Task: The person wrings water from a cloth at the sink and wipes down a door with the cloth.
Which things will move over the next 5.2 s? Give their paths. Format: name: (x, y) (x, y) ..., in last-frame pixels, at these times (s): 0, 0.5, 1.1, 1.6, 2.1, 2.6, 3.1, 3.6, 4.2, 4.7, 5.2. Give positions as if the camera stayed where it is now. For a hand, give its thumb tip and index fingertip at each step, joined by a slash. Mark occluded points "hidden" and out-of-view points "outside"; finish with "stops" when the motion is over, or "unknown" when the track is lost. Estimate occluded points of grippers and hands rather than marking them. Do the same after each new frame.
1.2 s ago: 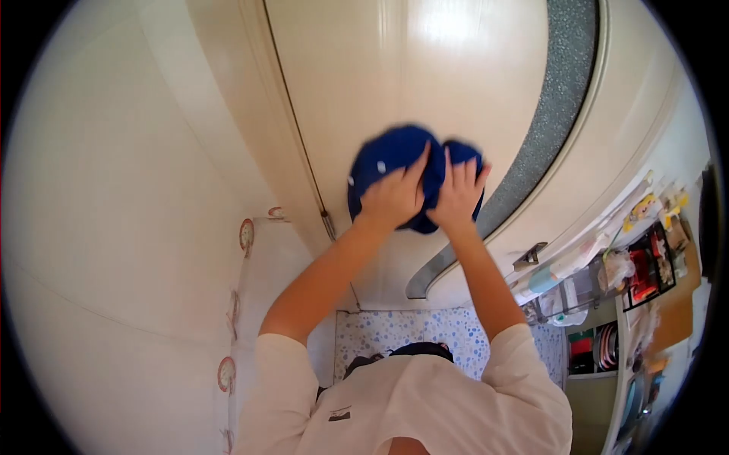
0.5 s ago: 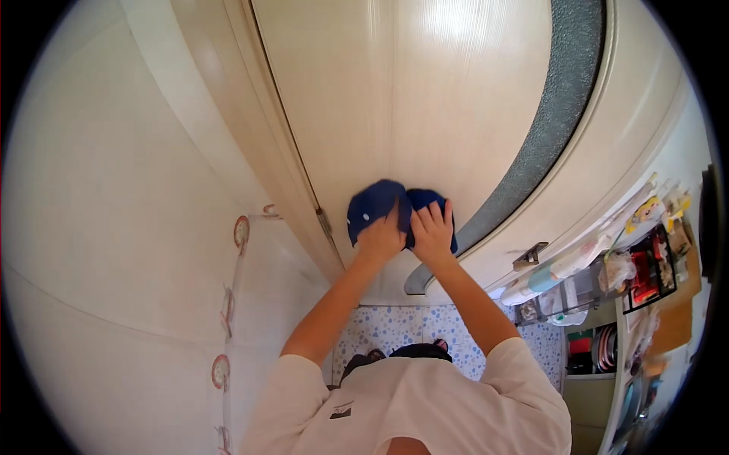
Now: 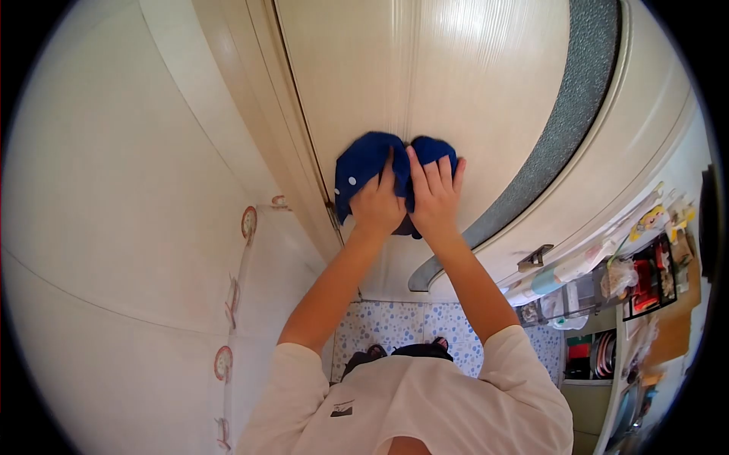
dark blue cloth: (398, 173) (396, 174) (400, 176) (395, 210) (393, 206) (397, 198) (400, 155) (392, 156) (393, 154) (391, 151) (389, 144)
left hand: (396, 187)/(389, 147) (397, 192)/(391, 154) (401, 191)/(390, 151) (394, 230)/(383, 198) (380, 216)/(370, 193) (386, 217)/(374, 193) (376, 162)/(360, 140) (369, 168)/(366, 151) (378, 166)/(365, 144) (380, 165)/(365, 143) (376, 159)/(360, 135)
right hand: (411, 184)/(408, 153) (409, 188)/(410, 158) (412, 190)/(414, 159) (411, 218)/(407, 191) (421, 202)/(411, 172) (424, 197)/(419, 163) (431, 142)/(444, 96) (430, 136)/(459, 86) (416, 122)/(460, 78) (417, 120)/(461, 75) (416, 111)/(465, 68)

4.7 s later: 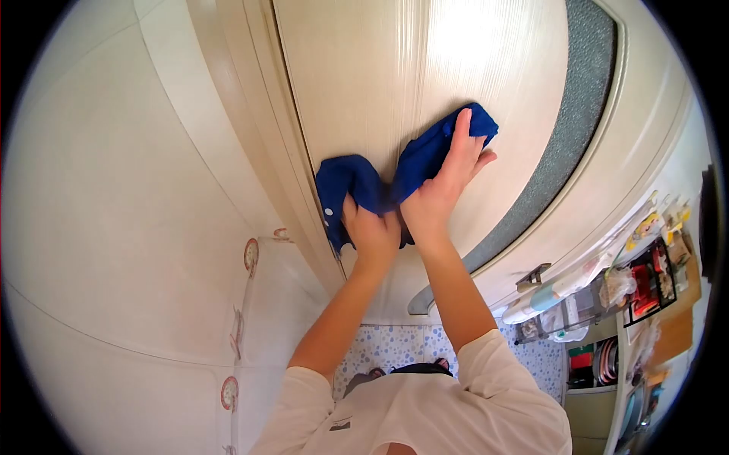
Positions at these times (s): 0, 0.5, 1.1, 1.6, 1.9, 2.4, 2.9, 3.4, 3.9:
dark blue cloth: (395, 188) (393, 181) (396, 130) (388, 266) (398, 271) (373, 199) (376, 259) (379, 283) (382, 297)
left hand: (383, 199)/(368, 178) (378, 194)/(363, 170) (394, 157)/(392, 115) (388, 281)/(386, 267) (385, 280)/(380, 267) (332, 183)/(313, 156) (347, 254)/(336, 242) (350, 270)/(356, 262) (362, 285)/(374, 274)
right hand: (421, 158)/(464, 113) (420, 149)/(469, 106) (421, 114)/(421, 66) (399, 271)/(391, 251) (424, 269)/(425, 243) (419, 177)/(457, 130) (413, 254)/(417, 230) (411, 301)/(415, 294) (412, 298)/(413, 294)

